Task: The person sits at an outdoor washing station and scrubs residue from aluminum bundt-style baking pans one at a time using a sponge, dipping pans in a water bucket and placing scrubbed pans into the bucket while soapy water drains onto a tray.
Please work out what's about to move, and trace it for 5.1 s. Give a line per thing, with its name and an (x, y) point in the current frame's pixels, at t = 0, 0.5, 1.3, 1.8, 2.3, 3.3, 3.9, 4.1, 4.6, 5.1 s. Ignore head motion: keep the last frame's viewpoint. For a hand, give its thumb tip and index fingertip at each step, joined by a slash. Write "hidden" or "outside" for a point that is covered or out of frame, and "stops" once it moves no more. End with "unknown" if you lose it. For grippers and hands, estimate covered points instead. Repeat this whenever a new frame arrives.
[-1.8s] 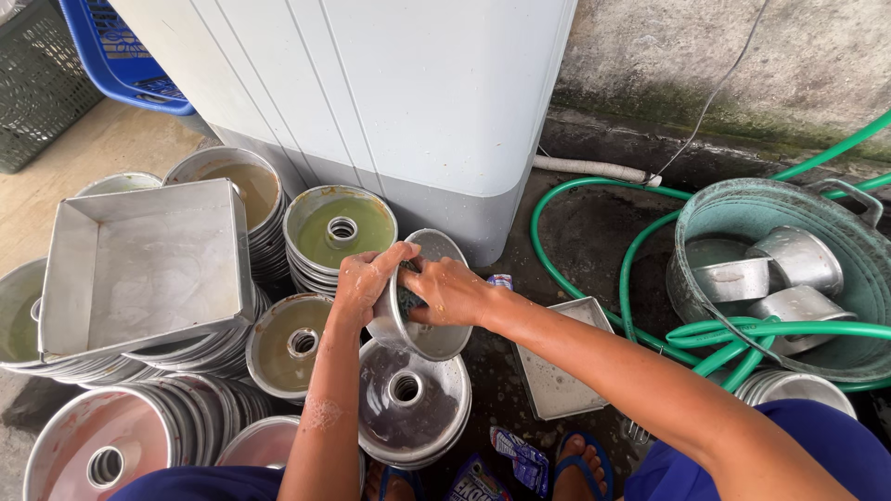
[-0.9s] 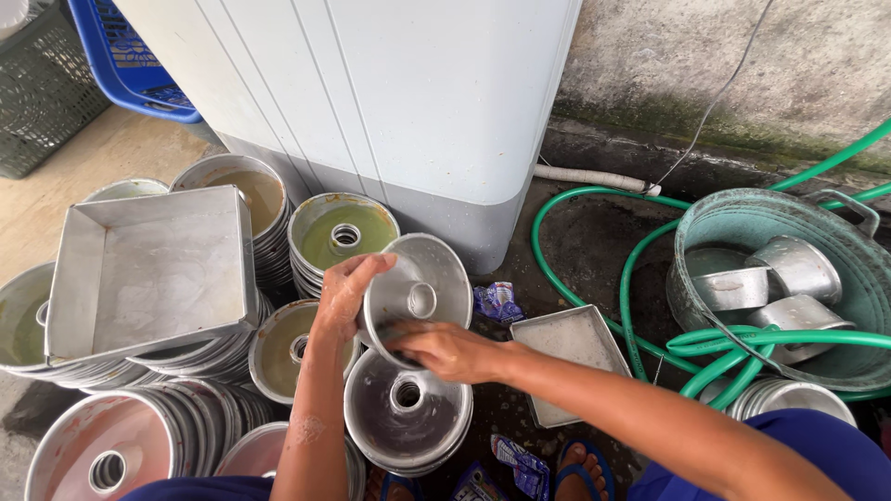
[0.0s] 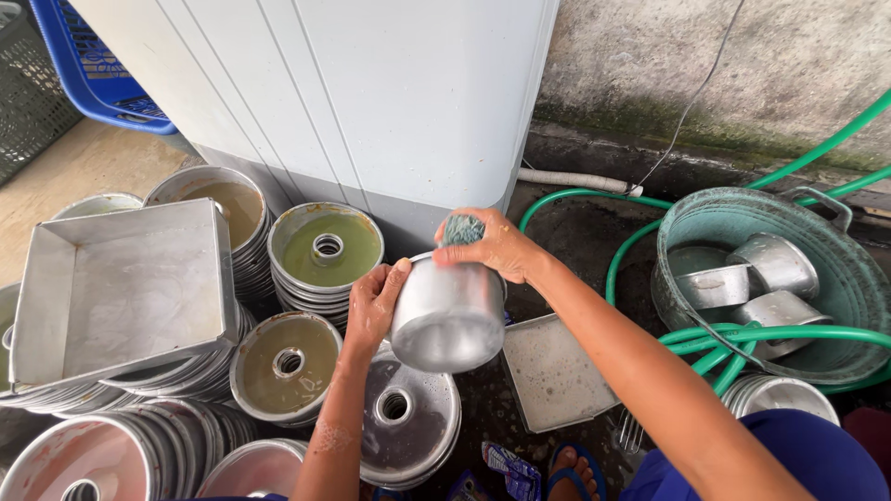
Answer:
aluminum bundt pan: (447, 312) (420, 275) (407, 272) (428, 276) (493, 268) (751, 325) (751, 325) (751, 325) hidden hidden
aluminum bundt pan: (398, 411) (398, 411) (398, 411) (398, 411) (398, 411) (398, 411) (394, 409) (394, 412) (376, 399) (347, 363)
green scouring sponge: (464, 231) (457, 232) (449, 233) (446, 278) (492, 332) (540, 387) (539, 377) stops
left hand: (404, 264)/(407, 286) (380, 260)/(402, 259) (379, 252)/(394, 270) (377, 255)/(396, 264) (435, 221)/(434, 247) (372, 387)/(346, 384) (354, 405)/(346, 401) (351, 403)/(347, 402) (333, 369)/(323, 378) (323, 326)/(270, 330)
right hand: (432, 271)/(434, 254) (403, 241)/(409, 243) (452, 228)/(449, 222) (426, 267)/(436, 274) (550, 228)/(537, 232) (532, 385)/(555, 359) (455, 380)/(463, 373) (454, 392)/(466, 380) (449, 382)/(451, 367) (403, 364)/(404, 363)

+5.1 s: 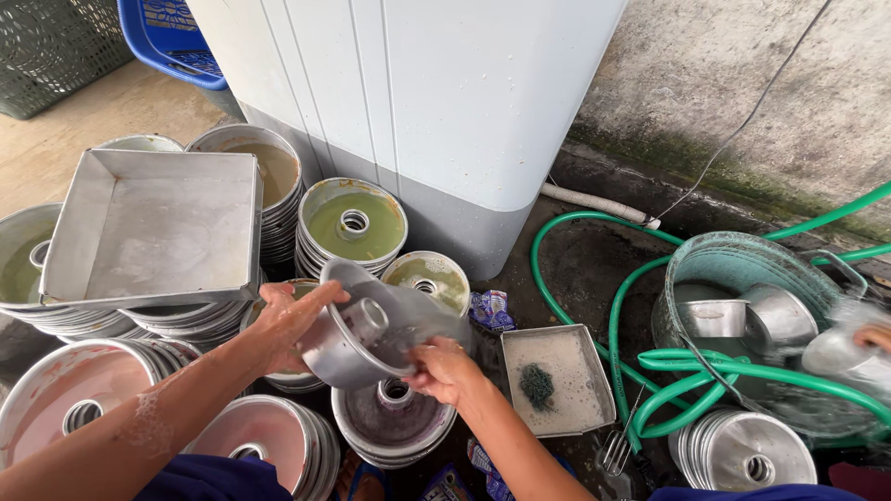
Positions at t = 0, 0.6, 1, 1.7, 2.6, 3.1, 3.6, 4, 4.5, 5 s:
aluminum bundt pan: (365, 331) (442, 229) (431, 239) (443, 266) (446, 273) (472, 252) (460, 277) (475, 277) (471, 245) (466, 241)
green scouring sponge: (536, 385) (529, 386) (576, 393) hidden (445, 319) (445, 288) hidden hidden hidden hidden
left hand: (341, 295)/(285, 292) (425, 301)/(427, 207) (426, 248)/(390, 216) (438, 252)/(421, 237) (436, 249)/(445, 260) (432, 248)/(425, 236) (438, 250)/(447, 250) (460, 259)/(448, 251) (469, 271)/(442, 219) (455, 257)/(433, 209)
right hand: (405, 349)/(405, 349) (509, 388)/(526, 361) (539, 393)/(571, 370) (419, 316)/(412, 298) (443, 317)/(427, 293) (439, 312)/(434, 277) (469, 295)/(456, 281) (457, 277)/(451, 253) (453, 241)/(456, 232) (450, 248)/(459, 230)

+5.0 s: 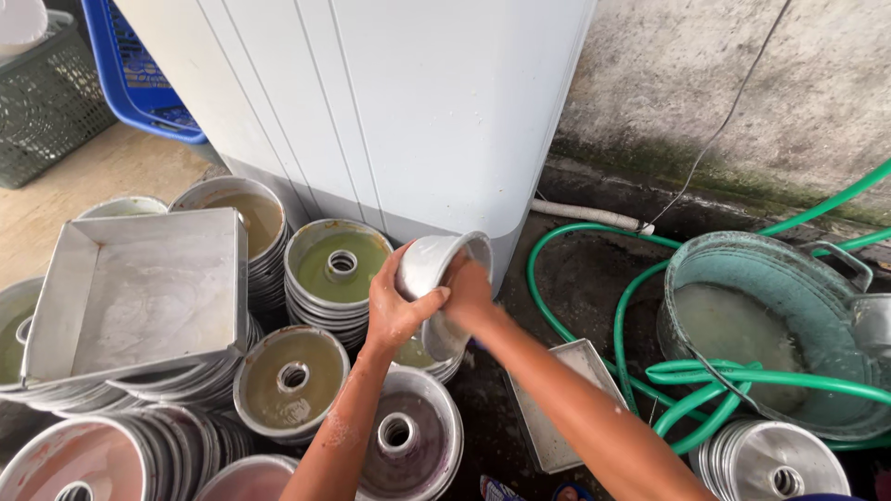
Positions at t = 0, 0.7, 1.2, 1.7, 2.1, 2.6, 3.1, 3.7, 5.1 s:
aluminum bundt pan: (445, 285) (440, 282) (419, 306) (441, 292) (437, 307) (445, 315) (431, 307) (425, 304) (705, 315)
green scouring sponge: hidden hidden hidden (427, 304) (450, 268) (438, 256) (433, 259) (451, 300) (598, 360)
left hand: (444, 293)/(419, 244) (434, 297)/(411, 247) (392, 260)/(400, 265) (407, 269)/(415, 274) (419, 271)/(410, 298) (405, 274)/(407, 296) (412, 285)/(410, 289) (384, 265)/(396, 284) (388, 336)/(375, 336)
right hand: (442, 278)/(450, 259) (442, 302)/(461, 249) (448, 318)/(420, 302) (415, 332)/(414, 294) (430, 261)/(456, 271) (432, 244)/(443, 231) (435, 255)/(440, 254) (456, 298)/(456, 286) (593, 360)/(606, 352)

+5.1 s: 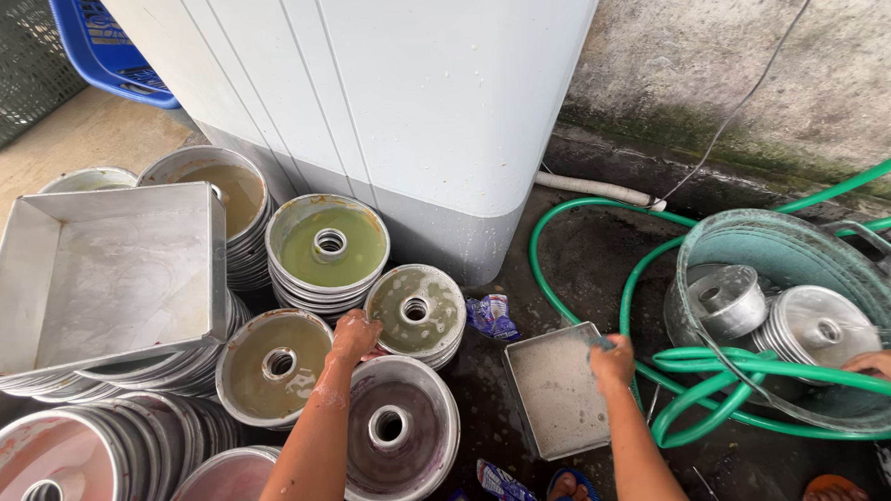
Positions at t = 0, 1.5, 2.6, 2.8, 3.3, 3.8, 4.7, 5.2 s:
aluminum bundt pan: (415, 310) (409, 291) (393, 278) (399, 291) (387, 289) (431, 277) (406, 286) (414, 321)
green scouring sponge: (601, 344) (549, 387) (445, 311) (401, 344) (397, 356) (403, 313) (412, 359) hidden
left hand: (382, 317)/(369, 316) (350, 268)/(347, 311) (388, 282)/(354, 255) (388, 283)/(366, 253) (385, 266)/(378, 267) (390, 265)/(372, 251) (389, 269)/(388, 271) (399, 275)/(400, 280)
right hand: (596, 342)/(610, 334) (433, 239)/(437, 264) (458, 315)/(444, 311) (401, 336)/(390, 324) (359, 361)/(355, 335) (410, 328)/(408, 303) (373, 357)/(373, 337) (434, 306)/(402, 294)

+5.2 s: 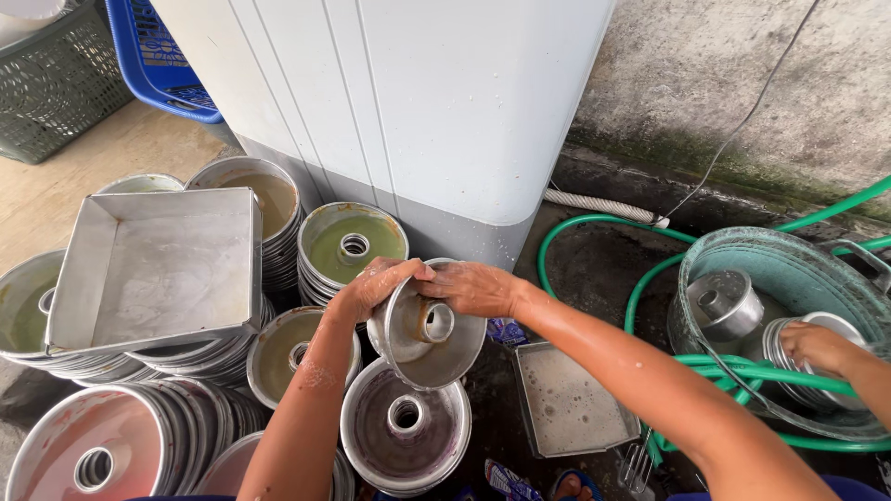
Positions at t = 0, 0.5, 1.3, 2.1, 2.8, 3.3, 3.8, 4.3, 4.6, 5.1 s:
aluminum bundt pan: (429, 323) (440, 293) (435, 287) (444, 278) (428, 304) (434, 288) (441, 310) (451, 267) (429, 280) (434, 294)
left hand: (418, 277)/(417, 283) (442, 273)/(416, 260) (450, 279)/(406, 241) (446, 283)/(412, 244) (408, 255)/(411, 261) (411, 259)/(411, 259) (443, 280)/(434, 279) (375, 254)/(398, 252) (421, 259)/(421, 270) (397, 248)/(414, 259)
right hand: (448, 308)/(419, 296) (422, 305)/(415, 290) (430, 264)/(426, 244) (429, 289)/(437, 253) (451, 293)/(425, 281) (408, 308)/(397, 283) (434, 256)/(441, 261) (498, 220)/(480, 212) (440, 249)/(436, 237) (443, 298)/(432, 283)

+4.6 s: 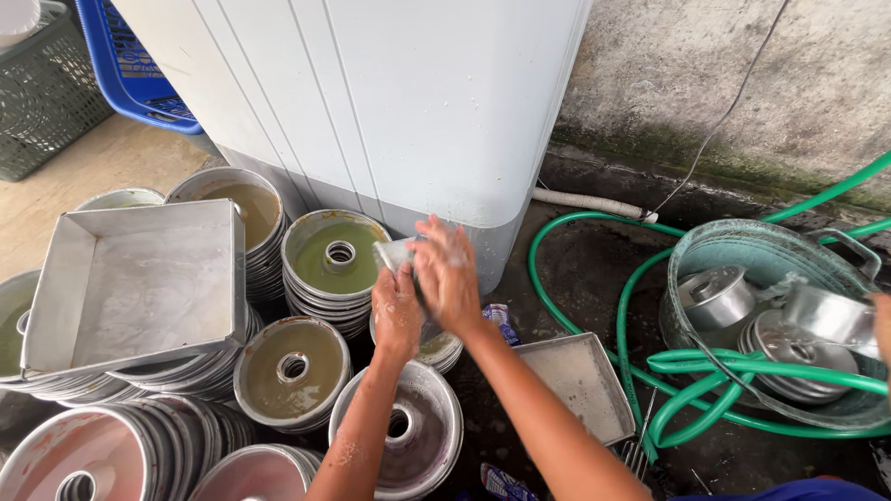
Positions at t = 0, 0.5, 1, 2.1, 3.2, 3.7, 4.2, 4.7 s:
aluminum bundt pan: (415, 285) (419, 300) (411, 309) (717, 326) stops
green scouring sponge: hidden hidden (457, 249) (660, 242) (556, 384) (556, 384) (544, 385) (556, 384)
left hand: (408, 265)/(409, 275) (382, 254)/(401, 265) (386, 250)/(388, 275) (387, 480)/outside outside outside outside (329, 496)/outside
right hand: (425, 254)/(421, 242) (431, 303)/(420, 288) (430, 248)/(444, 248) (631, 227)/(641, 217) (616, 305)/(614, 303) (782, 376)/(783, 370) (771, 376)/(774, 371) (679, 359)/(681, 349)

